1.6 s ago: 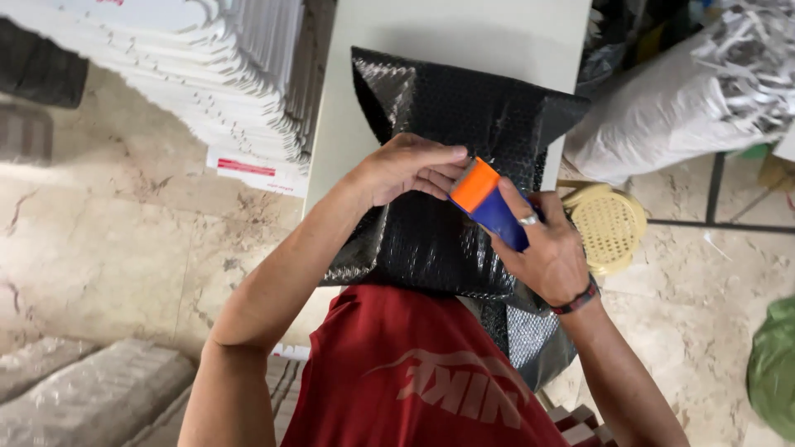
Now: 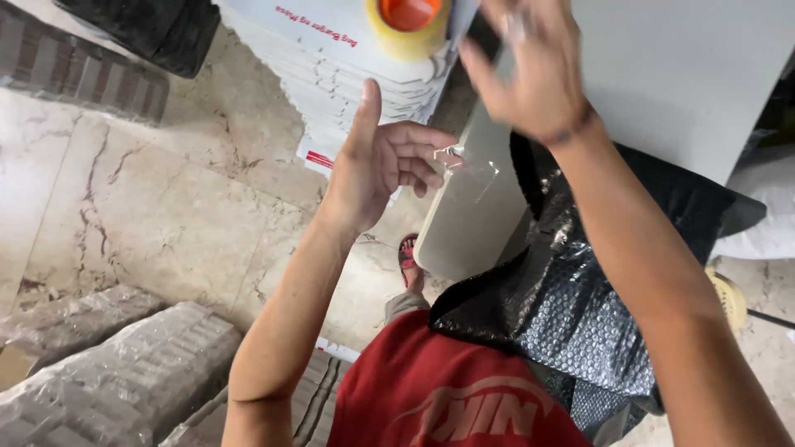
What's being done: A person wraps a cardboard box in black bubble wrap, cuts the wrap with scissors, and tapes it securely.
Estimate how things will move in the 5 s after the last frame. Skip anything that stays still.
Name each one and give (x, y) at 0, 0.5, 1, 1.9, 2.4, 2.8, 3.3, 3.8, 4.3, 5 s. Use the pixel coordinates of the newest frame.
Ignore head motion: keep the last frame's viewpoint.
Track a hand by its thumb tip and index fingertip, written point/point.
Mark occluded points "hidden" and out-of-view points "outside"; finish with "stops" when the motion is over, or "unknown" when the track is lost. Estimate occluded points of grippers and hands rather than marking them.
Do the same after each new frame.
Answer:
box wrapped in black bubble wrap: (596, 267) (616, 256) (547, 248) (533, 261) (539, 261) (541, 263) (547, 263) (545, 263) (560, 261) (560, 249)
strip of clear tape: (466, 166) (620, 261) (721, 314) (671, 291) (669, 292) (671, 294) (672, 295) hidden hidden hidden
left hand: (370, 86)/(454, 144) (657, 194)/(620, 167) (715, 288)/(720, 298) (659, 270)/(656, 279) (659, 280)/(667, 284) (658, 291)/(670, 288) (665, 293)/(667, 289) (668, 291)/(667, 290) (737, 305)/(739, 303) (681, 301)/(660, 286)
right hand: (478, 82)/(481, 29) (632, 321)/(635, 331) (715, 330)/(713, 325) (686, 302)/(681, 296) (679, 300)/(672, 295) (674, 303)/(669, 298) (677, 307)/(670, 298) (662, 299)/(665, 298) (677, 296)/(674, 294) (668, 291)/(664, 287)

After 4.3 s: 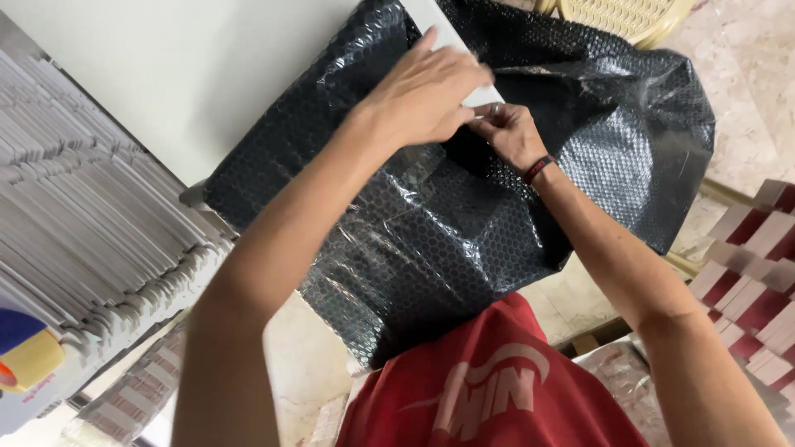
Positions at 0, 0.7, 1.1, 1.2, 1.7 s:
box wrapped in black bubble wrap: (388, 196) (369, 210) (374, 206) (374, 207) (364, 210)
left hand: (467, 118)/(474, 105) (428, 178)/(410, 179) (423, 170)/(417, 166) (418, 166)/(425, 153) (419, 155)/(427, 149)
right hand: (472, 119)/(468, 119) (436, 155)/(430, 155) (426, 161)/(423, 166) (425, 160)/(422, 165) (427, 170)/(428, 183)

